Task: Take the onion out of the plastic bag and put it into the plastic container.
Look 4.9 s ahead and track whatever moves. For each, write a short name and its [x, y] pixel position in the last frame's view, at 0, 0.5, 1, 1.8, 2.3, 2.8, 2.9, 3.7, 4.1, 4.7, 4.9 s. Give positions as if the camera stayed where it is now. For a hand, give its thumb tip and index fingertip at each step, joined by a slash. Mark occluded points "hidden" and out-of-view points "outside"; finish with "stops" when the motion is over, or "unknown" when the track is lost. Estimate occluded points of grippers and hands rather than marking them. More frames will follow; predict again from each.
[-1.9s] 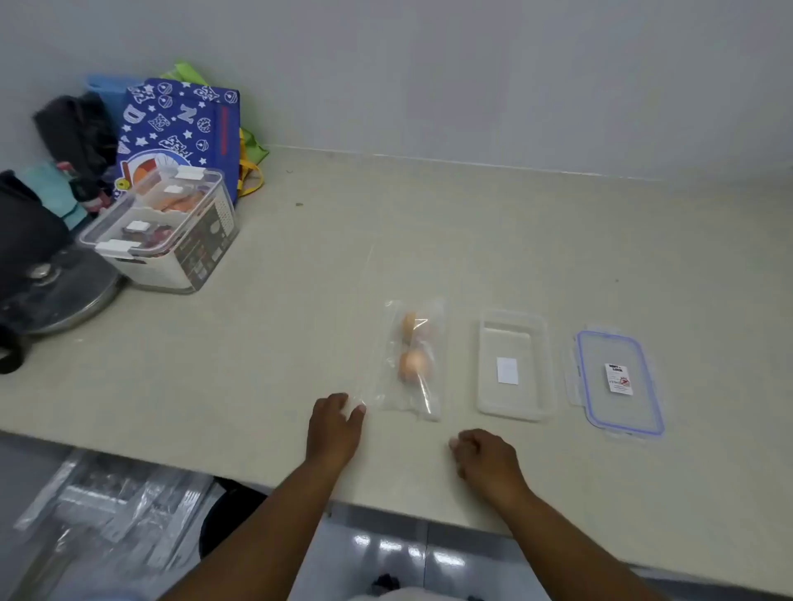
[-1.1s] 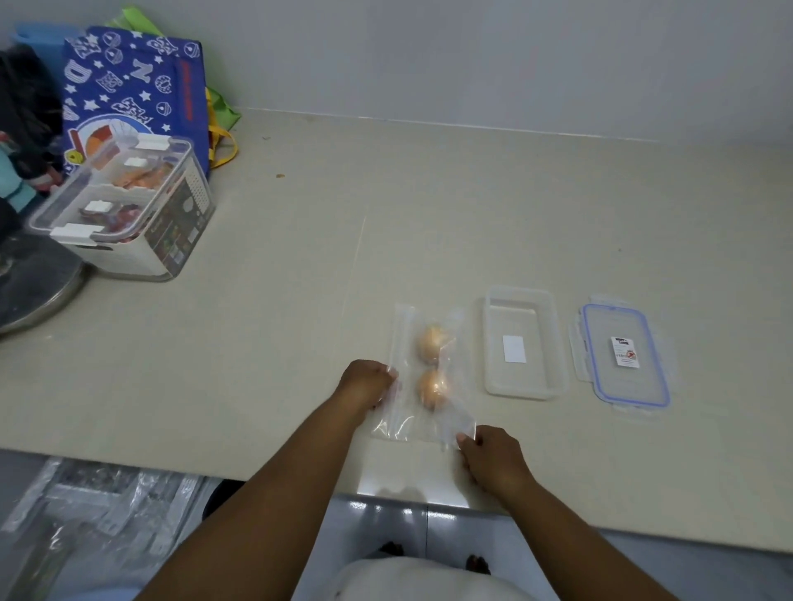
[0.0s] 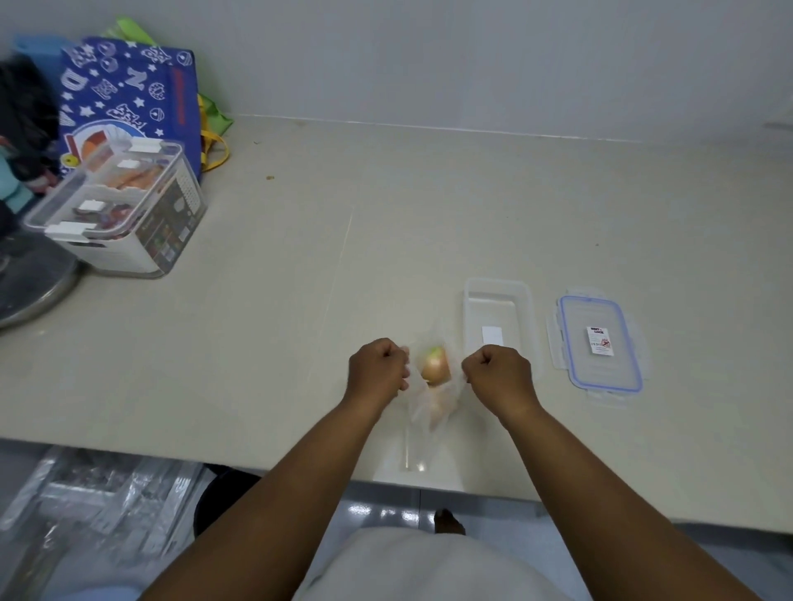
clear plastic bag: [431, 394] [434, 381] [434, 390] [449, 384] [445, 387] [436, 394] [437, 394] [456, 377] [454, 377] [424, 380] [414, 374]
golden brown onion: [436, 403] [436, 392] [431, 399] [495, 349] [498, 352] stops
green-topped onion: [435, 364] [440, 354] [444, 353] [445, 354] [445, 355] [439, 380] [439, 380] [501, 305] [492, 322] stops
left hand: [397, 350]/[401, 365] [397, 355]/[391, 370] [408, 367]/[402, 373] [406, 367]/[403, 372] [407, 365]/[404, 372] [408, 364]/[404, 371] [409, 365]/[405, 372] [408, 361]/[406, 369] [408, 362]/[405, 370] [405, 351]/[401, 367] [404, 380]/[387, 369]
right hand: [477, 364]/[475, 378] [478, 356]/[477, 343] [441, 408]/[423, 388] [491, 361]/[492, 345] [474, 348]/[468, 335] [455, 380]/[446, 365] [455, 381]/[445, 368] [496, 313]/[505, 297] [491, 327]/[497, 315] [447, 392]/[438, 363] [417, 401]/[406, 368]

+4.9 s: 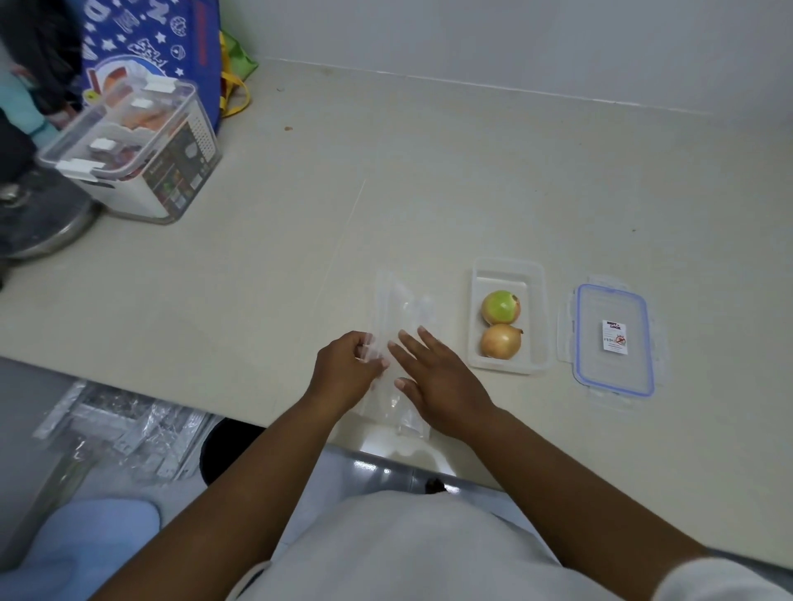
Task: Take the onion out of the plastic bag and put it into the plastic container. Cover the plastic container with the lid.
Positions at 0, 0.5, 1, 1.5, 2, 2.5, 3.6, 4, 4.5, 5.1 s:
clear plastic bag: [401, 349] [386, 356] [361, 291] [352, 292] stops
blue-rimmed clear lid: [613, 338] [613, 338] [613, 338] [613, 338] [613, 338] [613, 340] [513, 310] stops
left hand: [389, 355]/[375, 340] [366, 399]/[356, 361] [336, 337]/[325, 304] [380, 322]/[374, 298] [581, 342]/[574, 318] [607, 342]/[572, 324] [489, 308]/[455, 295] [484, 306]/[452, 299] [482, 308]/[458, 299] [487, 311]/[462, 298]
right hand: [399, 377]/[394, 342] [405, 413]/[409, 373] [368, 338]/[375, 307] [413, 356]/[421, 328] [617, 374]/[633, 357] [647, 362]/[673, 371] [544, 319]/[561, 328] [537, 317]/[555, 326] [538, 321]/[558, 324] [534, 324]/[563, 314]

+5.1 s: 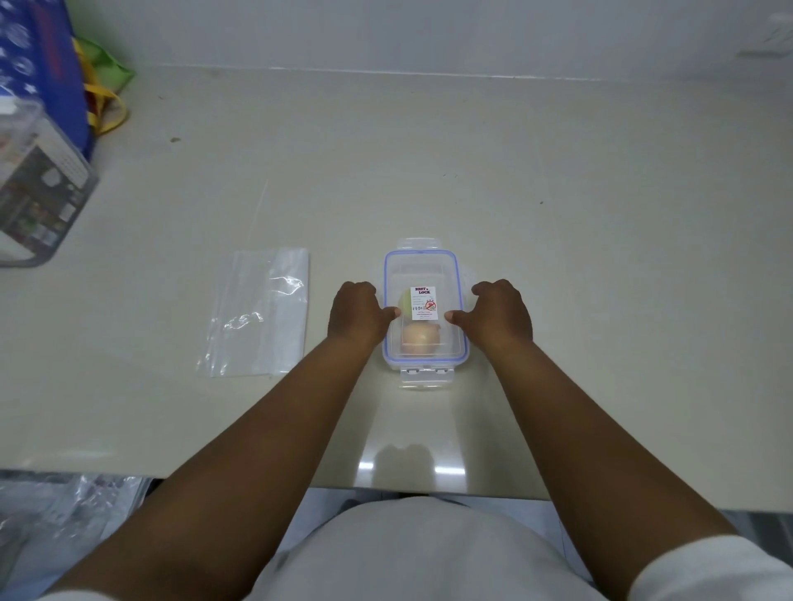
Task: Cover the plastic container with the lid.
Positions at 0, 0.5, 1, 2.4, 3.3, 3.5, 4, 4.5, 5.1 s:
golden brown onion: [421, 337] [421, 337] [421, 337] [427, 357] [443, 365] stops
green-topped onion: [415, 305] [415, 305] [415, 305] [397, 335] [402, 363] stops
clear plastic container: [424, 316] [424, 316] [424, 316] [411, 340] [408, 361] [409, 362] [411, 359] [411, 356] [420, 353]
blue-rimmed clear lid: [424, 306] [424, 306] [423, 305] [411, 332] [408, 353] [409, 352] [409, 351] [409, 350] [422, 360]
left hand: [399, 308]/[373, 299] [398, 309]/[382, 306] [397, 305]/[387, 304] [379, 336]/[360, 356] [354, 349]/[334, 354] [353, 351]/[337, 352] [353, 347]/[341, 349] [351, 348]/[341, 346] [461, 519]/[461, 509]
right hand: [447, 314]/[476, 298] [444, 315]/[462, 309] [445, 310]/[462, 311] [435, 306]/[428, 304] [458, 357]/[486, 371] [451, 357]/[480, 366] [455, 353]/[475, 365] [470, 353]/[476, 364] outside

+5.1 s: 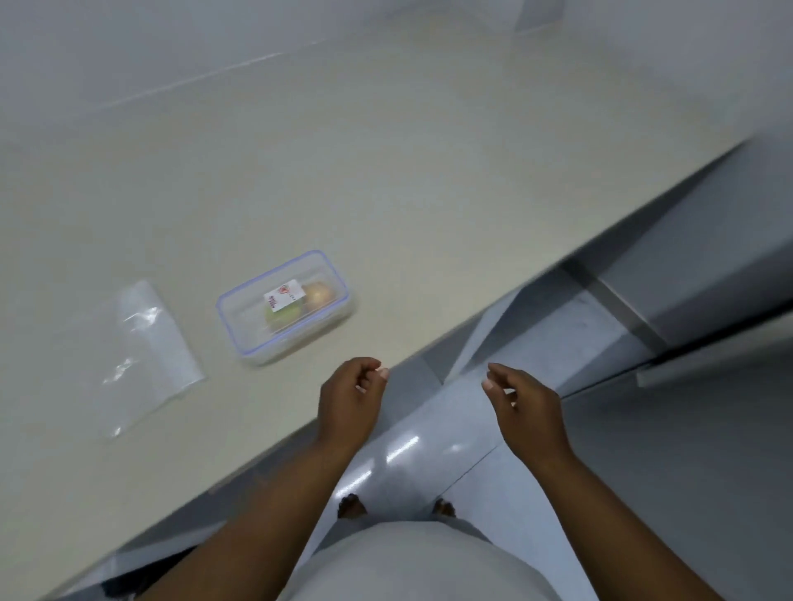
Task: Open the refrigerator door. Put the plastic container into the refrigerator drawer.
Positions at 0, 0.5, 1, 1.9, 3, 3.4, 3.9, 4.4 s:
gray lower refrigerator door: [694, 477] [694, 477] outside outside outside hidden outside outside
left hand: [382, 373]/[380, 368] [682, 370]/[662, 347] outside [755, 453]/[735, 415] outside outside outside [301, 371]/[289, 323]
right hand: [487, 382]/[487, 368] outside outside outside unknown

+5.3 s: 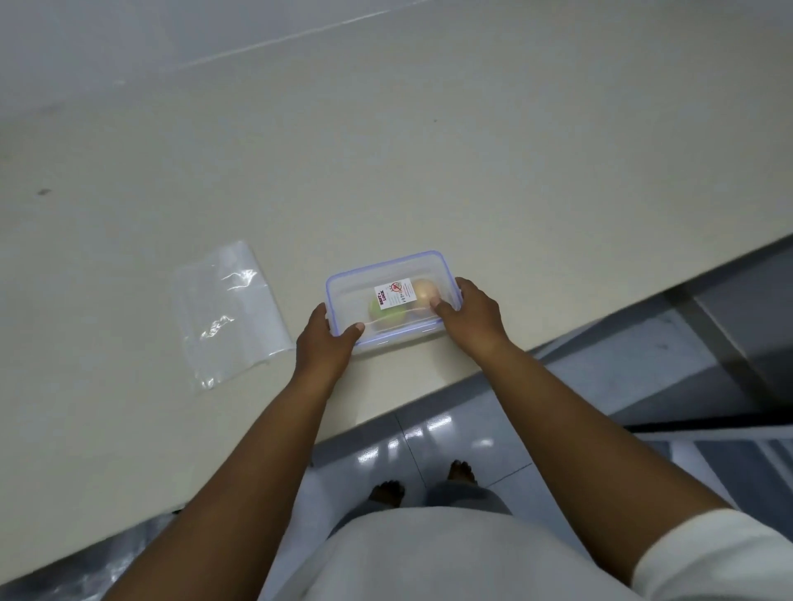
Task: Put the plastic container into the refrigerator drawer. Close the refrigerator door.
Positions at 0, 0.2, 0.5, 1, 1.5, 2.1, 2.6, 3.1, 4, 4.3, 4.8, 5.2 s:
golden brown onion: [424, 294] [457, 326] [555, 429] outside outside outside outside outside stops
green-topped onion: [387, 309] [414, 331] [506, 398] [739, 538] outside outside outside outside stops
clear plastic container: [393, 304] [421, 327] [509, 389] [721, 527] outside outside outside outside stops
blue-rimmed clear lid: [393, 295] [424, 319] [517, 386] [743, 531] outside outside outside outside stops
left hand: [360, 322]/[334, 303] [384, 341]/[359, 312] [471, 393]/[460, 350] [712, 520]/[721, 478] outside outside outside outside outside unknown
right hand: [436, 299]/[451, 291] [472, 339]/[481, 334] [565, 434]/[574, 424] outside outside outside outside outside outside unknown

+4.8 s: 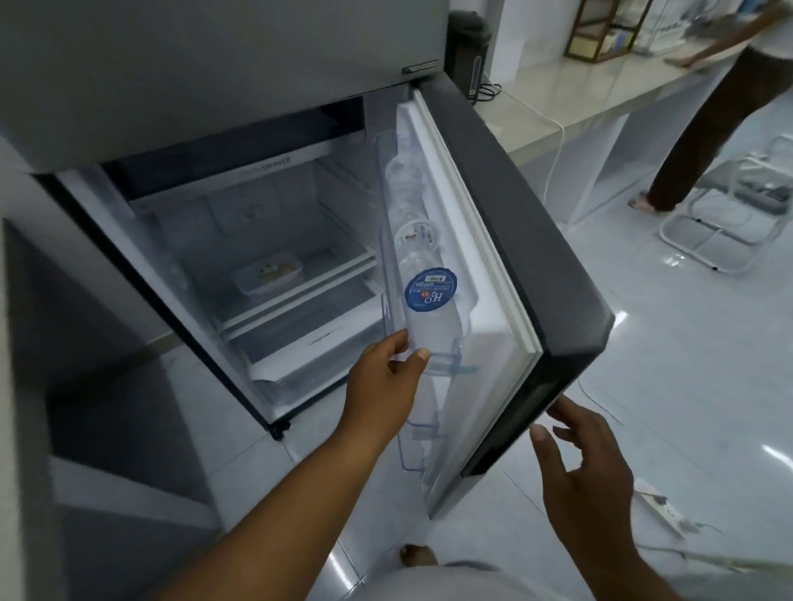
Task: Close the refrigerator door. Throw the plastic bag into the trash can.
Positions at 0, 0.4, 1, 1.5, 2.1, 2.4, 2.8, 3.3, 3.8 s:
gray lower refrigerator door: [483, 291] [381, 295] [285, 271] [248, 233] [203, 260] [209, 254] [209, 254] hidden hidden
left hand: [418, 348]/[413, 329] [299, 343]/[298, 324] [202, 365]/[157, 331] [156, 285]/[97, 264] [132, 318]/[54, 299] [132, 361]/[67, 347] outside outside outside
right hand: [536, 424]/[551, 391] [407, 350]/[420, 298] [176, 314]/[161, 251] [135, 274]/[101, 211] [143, 313]/[105, 262] [125, 350]/[94, 310] outside outside outside

